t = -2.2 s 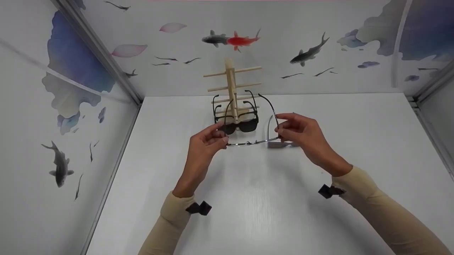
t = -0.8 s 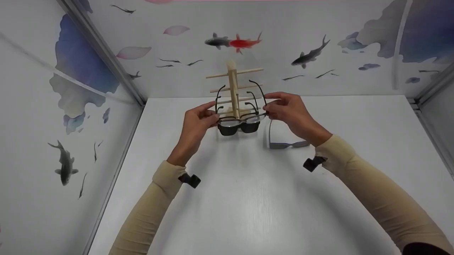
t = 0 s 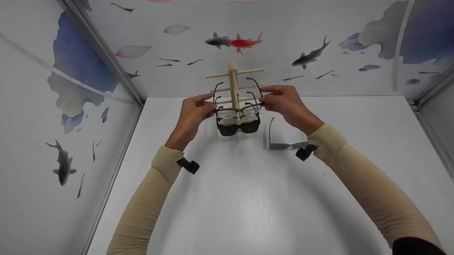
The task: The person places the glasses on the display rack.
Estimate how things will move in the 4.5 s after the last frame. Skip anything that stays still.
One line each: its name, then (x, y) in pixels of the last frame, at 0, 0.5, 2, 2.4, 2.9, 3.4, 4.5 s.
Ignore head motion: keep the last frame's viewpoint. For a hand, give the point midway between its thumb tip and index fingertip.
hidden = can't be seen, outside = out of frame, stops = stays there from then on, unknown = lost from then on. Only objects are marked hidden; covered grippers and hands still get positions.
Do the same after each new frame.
left hand: (219, 101) (218, 98) (210, 101) (216, 119) (233, 139) (247, 146) (264, 145)
right hand: (263, 95) (262, 92) (272, 96) (286, 109) (295, 122) (303, 130) (313, 137)

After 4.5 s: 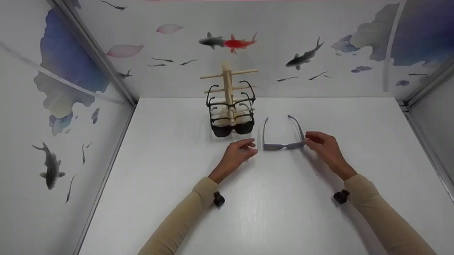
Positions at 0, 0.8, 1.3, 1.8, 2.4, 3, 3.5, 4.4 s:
left hand: (259, 146) (263, 141) (265, 139) (266, 138) (269, 143) (269, 141) (271, 138) (270, 132)

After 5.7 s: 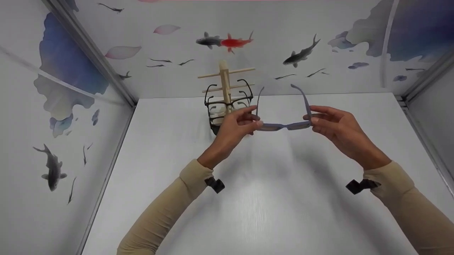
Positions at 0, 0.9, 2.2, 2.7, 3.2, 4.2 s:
blue-gray sunglasses: (284, 126) (274, 117) (242, 110) (236, 105) (233, 98) (228, 90)
left hand: (262, 117) (248, 109) (218, 103) (214, 98) (210, 92) (207, 85)
right hand: (312, 116) (301, 105) (271, 97) (265, 92) (262, 86) (256, 80)

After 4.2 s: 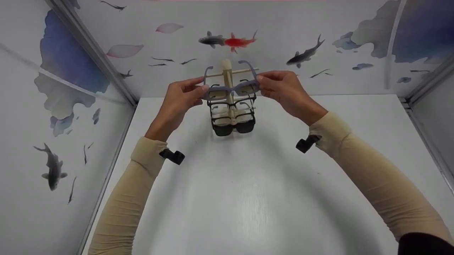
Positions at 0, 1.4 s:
left hand: (210, 85) (199, 97)
right hand: (259, 80) (279, 84)

